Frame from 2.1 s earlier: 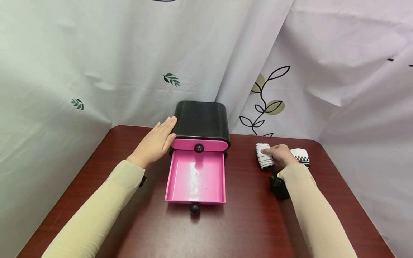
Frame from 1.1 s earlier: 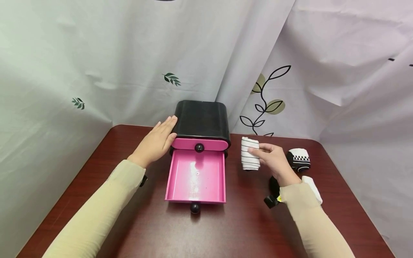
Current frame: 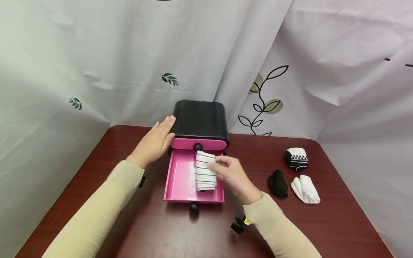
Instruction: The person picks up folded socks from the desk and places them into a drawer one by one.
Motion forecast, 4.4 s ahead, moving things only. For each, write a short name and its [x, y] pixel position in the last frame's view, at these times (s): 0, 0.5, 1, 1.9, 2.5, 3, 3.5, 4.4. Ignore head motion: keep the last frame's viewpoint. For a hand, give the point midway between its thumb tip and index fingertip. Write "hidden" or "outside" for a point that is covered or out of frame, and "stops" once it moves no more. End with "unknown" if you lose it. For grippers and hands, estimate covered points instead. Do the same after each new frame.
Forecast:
white striped folded sock: [206, 171] [188, 176] [182, 179] [181, 182] stops
right hand: [205, 164] [187, 170] [182, 172] [185, 169] [209, 166] [246, 161] [273, 163] [281, 179]

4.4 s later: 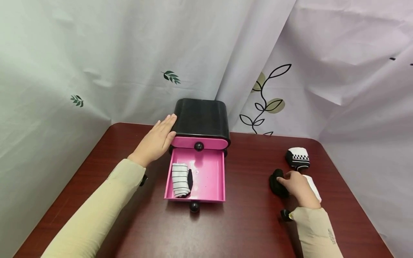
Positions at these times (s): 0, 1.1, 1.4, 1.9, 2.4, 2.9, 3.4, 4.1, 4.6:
black folded sock: [278, 183] [269, 179] [263, 174] [253, 168] [235, 169] [215, 171] [206, 173] [207, 178] [208, 178]
right hand: [282, 179] [267, 177] [261, 170] [251, 165] [232, 165] [215, 168] [204, 169] [204, 171] [208, 172]

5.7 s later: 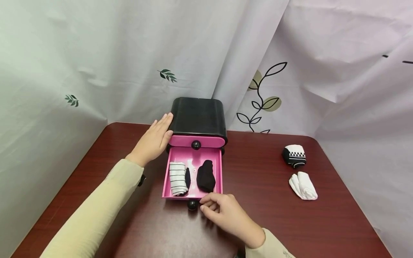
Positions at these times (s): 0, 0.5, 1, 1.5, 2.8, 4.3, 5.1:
white striped folded sock: [179, 178] [179, 178] [179, 178] [179, 178] [182, 156] hidden hidden
black folded sock: [206, 177] [206, 177] [206, 177] [206, 177] [207, 156] hidden hidden
pink drawer with black knob: [194, 176] [194, 176] [194, 176] [194, 176] [196, 162] [196, 152] [196, 153]
right hand: [197, 210] [188, 217] [181, 213] [183, 212] [188, 179] [189, 161] [191, 169]

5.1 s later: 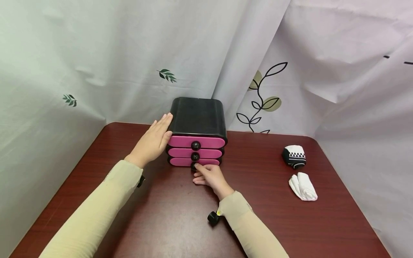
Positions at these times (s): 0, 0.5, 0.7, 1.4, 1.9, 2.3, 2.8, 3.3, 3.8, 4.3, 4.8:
pink drawer with black knob: [195, 163] [195, 162] [195, 163] [195, 171] [195, 173] [194, 176] [194, 182] [193, 185] stops
right hand: [191, 170] [190, 166] [190, 167] [189, 185] [189, 190] [188, 198] [188, 210] [186, 222] [194, 221] [234, 183] [280, 171]

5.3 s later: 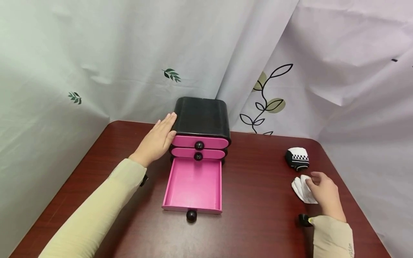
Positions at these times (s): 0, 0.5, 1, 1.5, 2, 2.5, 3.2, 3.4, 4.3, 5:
white folded sock: [303, 189] [304, 189] [299, 190] [290, 186] [271, 177] [256, 171] [223, 173] [214, 174] [186, 176] [184, 172]
right hand: [311, 179] [310, 184] [302, 186] [291, 180] [273, 172] [258, 165] [225, 166] [215, 167] [185, 173] [186, 168]

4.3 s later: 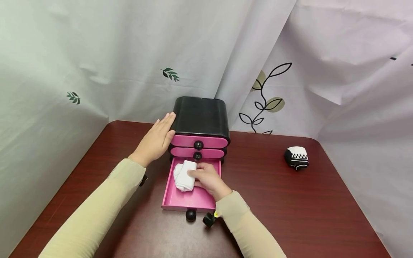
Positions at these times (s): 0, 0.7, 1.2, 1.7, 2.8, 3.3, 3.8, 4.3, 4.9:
right hand: [184, 173] [185, 168] [187, 168] [196, 170] [259, 156] [294, 148] [308, 148] [303, 154] [296, 158]

